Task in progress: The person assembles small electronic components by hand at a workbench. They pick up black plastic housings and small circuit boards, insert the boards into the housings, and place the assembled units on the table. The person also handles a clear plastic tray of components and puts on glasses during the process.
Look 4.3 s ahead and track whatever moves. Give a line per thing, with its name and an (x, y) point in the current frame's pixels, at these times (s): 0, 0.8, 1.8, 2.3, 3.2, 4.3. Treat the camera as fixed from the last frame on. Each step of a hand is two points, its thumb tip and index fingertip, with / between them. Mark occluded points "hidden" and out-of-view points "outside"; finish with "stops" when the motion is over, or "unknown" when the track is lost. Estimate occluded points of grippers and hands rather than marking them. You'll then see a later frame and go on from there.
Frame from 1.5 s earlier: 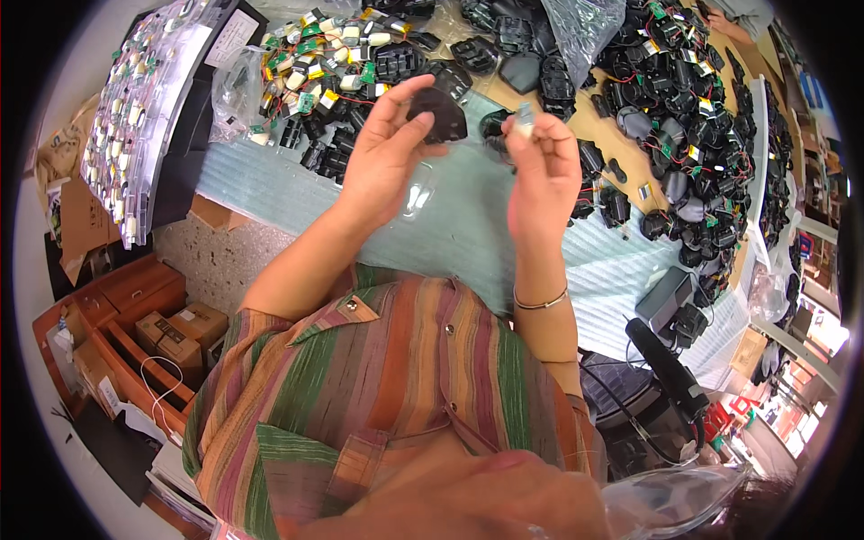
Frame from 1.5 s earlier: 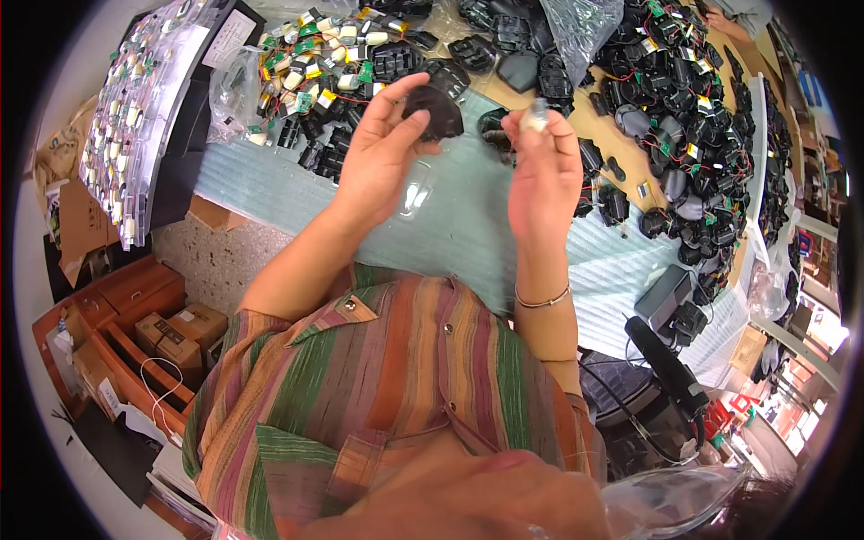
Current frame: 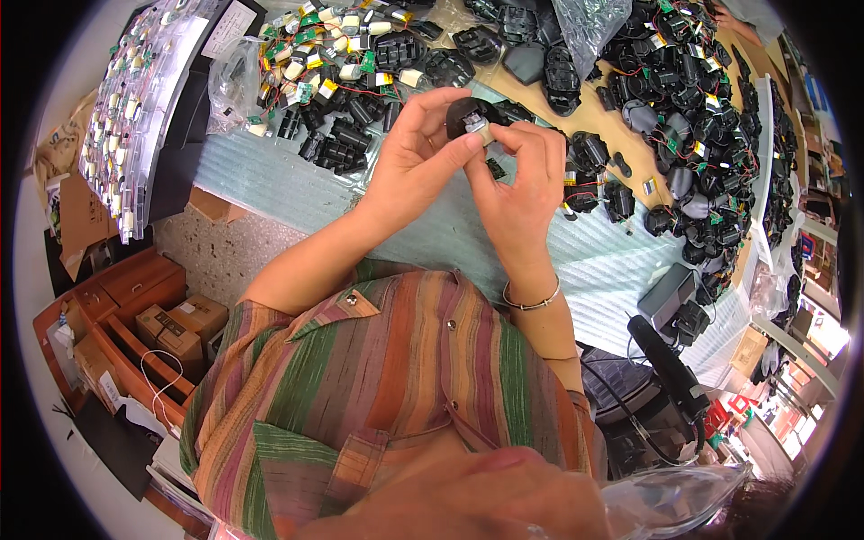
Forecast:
round black plastic housing: (467, 117) (392, 100) (409, 203) (418, 189) (439, 113) (464, 95)
small circuit board with wired battery: (478, 128) (399, 108) (413, 209) (422, 195) (447, 118) (472, 102)
small black plastic insert: hidden (408, 136) (408, 136) (427, 113) (473, 134) (519, 119)
left hand: (466, 135)/(467, 93) (394, 116)/(384, 78) (412, 219)/(423, 173) (420, 204)/(427, 160) (442, 129)/(448, 82) (442, 101)/(457, 63)
right hand: (473, 149)/(495, 129) (491, 190)/(484, 171) (436, 103)/(436, 83) (438, 130)/(442, 99) (455, 152)/(474, 121) (495, 137)/(538, 113)

